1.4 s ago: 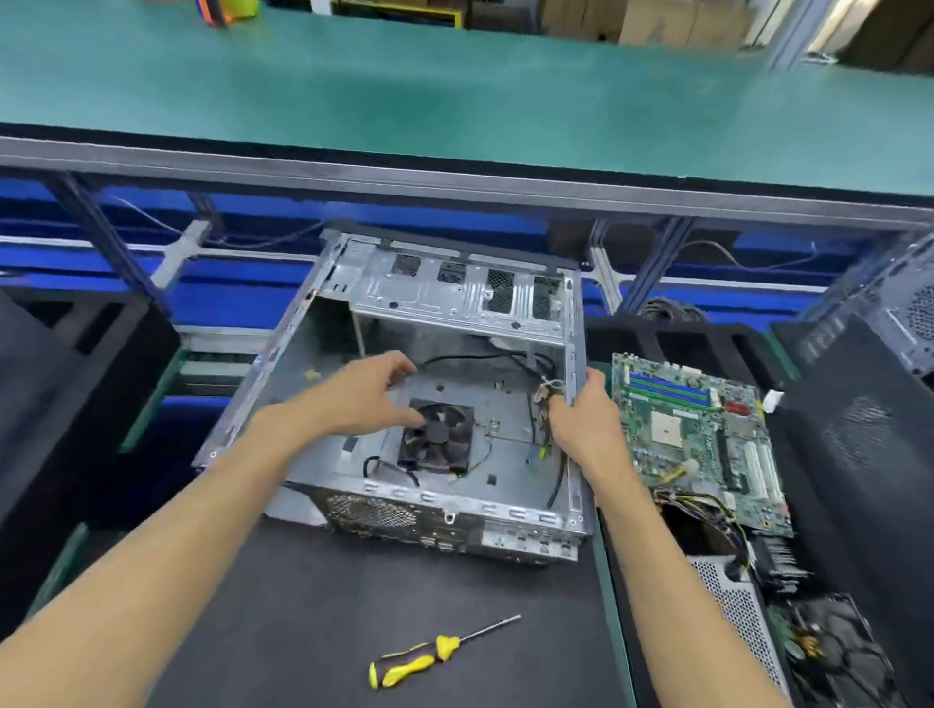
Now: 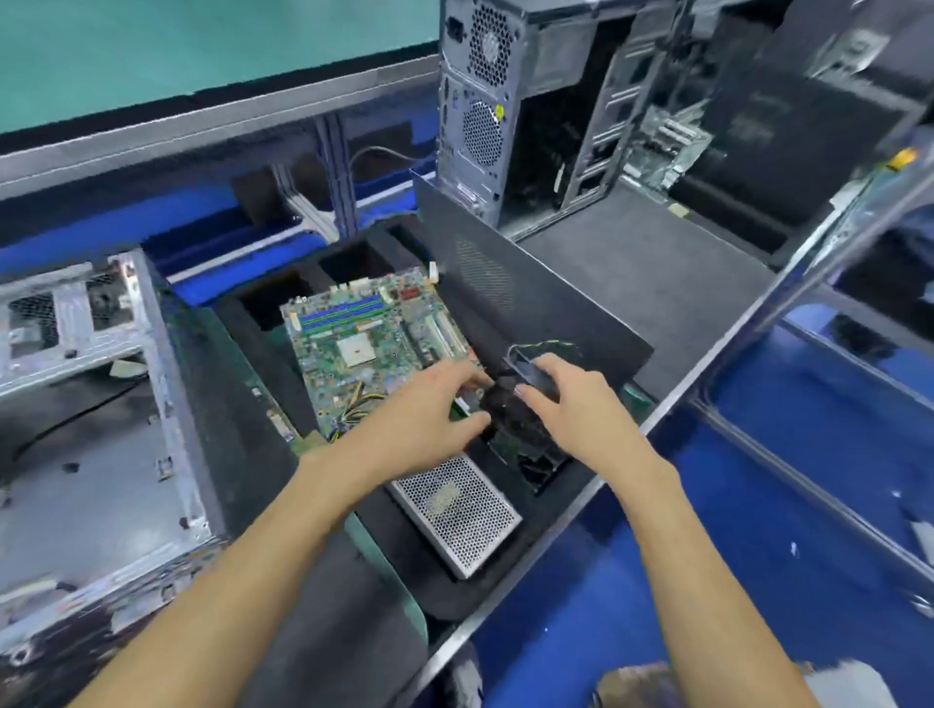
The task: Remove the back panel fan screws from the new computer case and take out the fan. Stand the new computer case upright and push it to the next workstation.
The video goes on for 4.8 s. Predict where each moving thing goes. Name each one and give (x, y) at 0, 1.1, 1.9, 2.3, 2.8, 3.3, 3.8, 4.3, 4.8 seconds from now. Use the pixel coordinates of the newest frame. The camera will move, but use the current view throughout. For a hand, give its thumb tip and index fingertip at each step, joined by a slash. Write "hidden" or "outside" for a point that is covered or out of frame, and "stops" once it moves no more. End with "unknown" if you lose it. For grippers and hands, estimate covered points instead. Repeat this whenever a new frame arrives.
open gray computer case: (95, 453) (95, 453) outside outside outside outside outside outside outside
black case fan: (522, 401) (522, 421) stops
left hand: (483, 414)/(487, 382) outside outside outside outside outside outside outside outside
right hand: (517, 386)/(526, 376) (125, 363)/(205, 317) (143, 448)/(136, 442) (108, 538)/(126, 499) (24, 580)/(25, 576) (131, 482)/(145, 521) (120, 303)/(85, 321) (146, 286)/(114, 296) (146, 288)/(120, 294)

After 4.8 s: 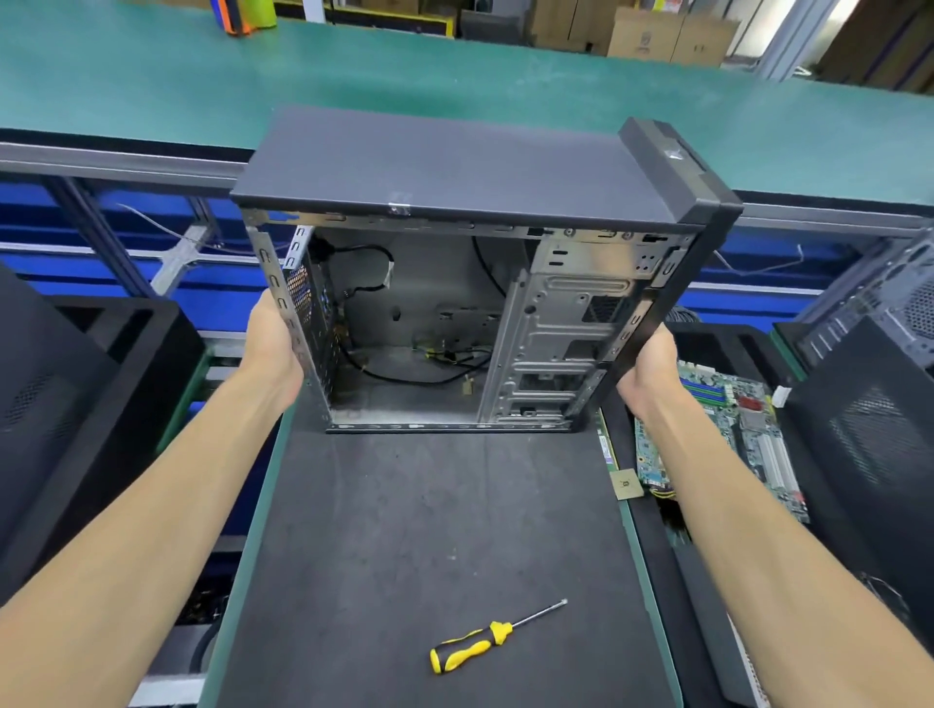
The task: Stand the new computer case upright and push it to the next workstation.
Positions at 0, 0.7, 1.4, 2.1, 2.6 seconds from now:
open gray computer case: (470, 277) (464, 280) (442, 267) stops
yellow and black screwdriver: (492, 635) (492, 635) (508, 667) outside outside
left hand: (286, 290)/(311, 293) (284, 313)/(301, 321) (488, 638)/(465, 592) outside outside
right hand: (631, 312)/(613, 307) (641, 337)/(615, 341) (540, 594)/(524, 565) outside outside

